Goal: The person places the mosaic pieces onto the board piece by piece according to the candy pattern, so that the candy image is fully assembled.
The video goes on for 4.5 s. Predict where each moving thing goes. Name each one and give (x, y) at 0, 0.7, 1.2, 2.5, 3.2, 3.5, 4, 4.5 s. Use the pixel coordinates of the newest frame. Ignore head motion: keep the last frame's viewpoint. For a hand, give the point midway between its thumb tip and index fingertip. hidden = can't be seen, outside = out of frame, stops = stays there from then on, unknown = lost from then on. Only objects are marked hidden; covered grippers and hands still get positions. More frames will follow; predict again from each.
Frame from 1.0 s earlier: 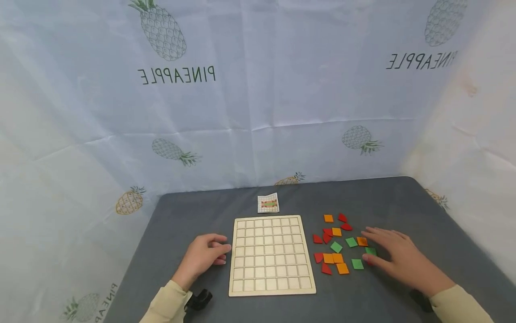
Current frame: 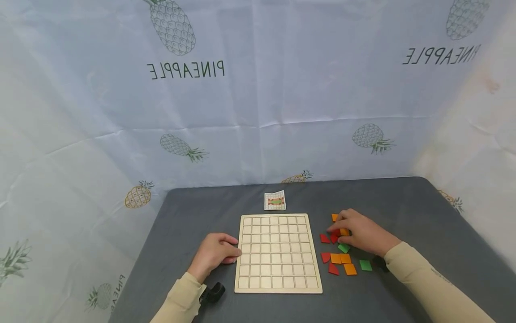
red quarter-circle tile: (335, 239) (327, 233) (312, 233) (305, 238) stops
right hand: (334, 241) (329, 237) (312, 238) (305, 244) (306, 243) (325, 239) (373, 246) (374, 247)

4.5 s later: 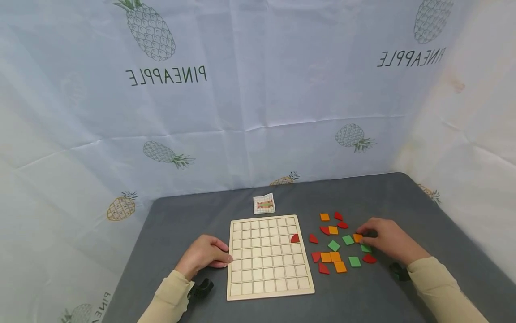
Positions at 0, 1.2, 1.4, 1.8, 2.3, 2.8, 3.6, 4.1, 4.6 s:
orange square tile: (358, 238) (351, 233) (340, 231) (307, 238) (298, 244) stops
right hand: (361, 243) (350, 239) (339, 237) (306, 245) (295, 251) (295, 252) (295, 251) (310, 248) (335, 254)

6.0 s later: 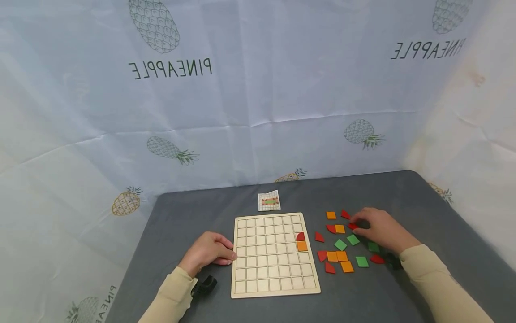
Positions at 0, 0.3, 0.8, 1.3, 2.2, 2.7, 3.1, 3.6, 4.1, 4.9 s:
red quarter-circle tile: (353, 226) (353, 226) (347, 227) (317, 243) (305, 255) stops
right hand: (354, 233) (356, 233) (347, 235) (317, 250) (306, 264) (307, 263) (306, 262) (316, 248) (345, 218) (345, 219)

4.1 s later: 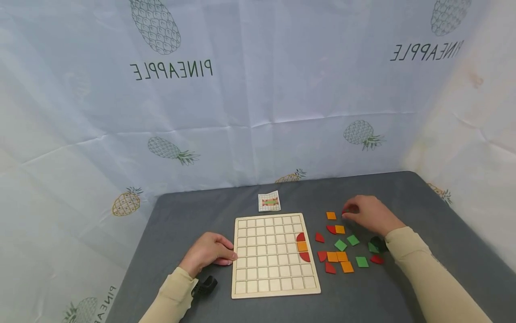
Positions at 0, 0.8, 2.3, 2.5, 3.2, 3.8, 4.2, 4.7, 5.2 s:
red quarter-circle tile: (345, 214) (345, 214) (290, 234) (289, 235) (289, 237) stops
right hand: (345, 218) (345, 219) (287, 240) (287, 240) (289, 243) (327, 242) (372, 249) (377, 253) (376, 250)

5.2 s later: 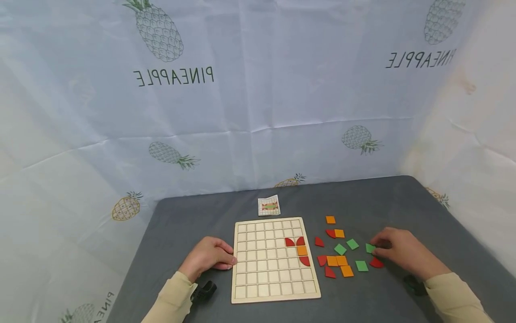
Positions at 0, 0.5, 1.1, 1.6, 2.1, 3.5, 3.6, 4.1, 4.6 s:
green square tile: (371, 249) (369, 249) (366, 246) (332, 242) (297, 250) (291, 250) stops
right hand: (374, 253) (370, 254) (367, 253) (332, 249) (297, 256) (294, 254) (297, 252) (352, 255) (378, 265)

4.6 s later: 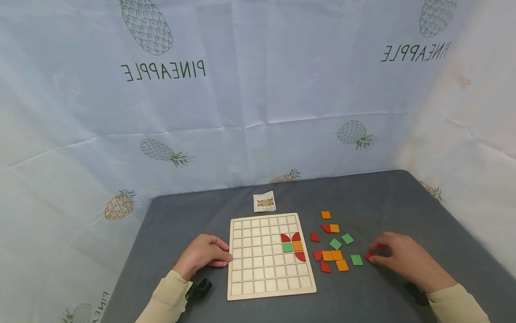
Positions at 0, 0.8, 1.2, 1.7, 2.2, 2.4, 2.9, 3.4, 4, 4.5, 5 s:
red quarter-circle tile: (370, 257) (359, 250) (325, 245) (295, 253) (290, 257) stops
right hand: (373, 260) (359, 258) (323, 253) (293, 260) (288, 264) (287, 264) (289, 263) (310, 250) (350, 244) (350, 245) (346, 245)

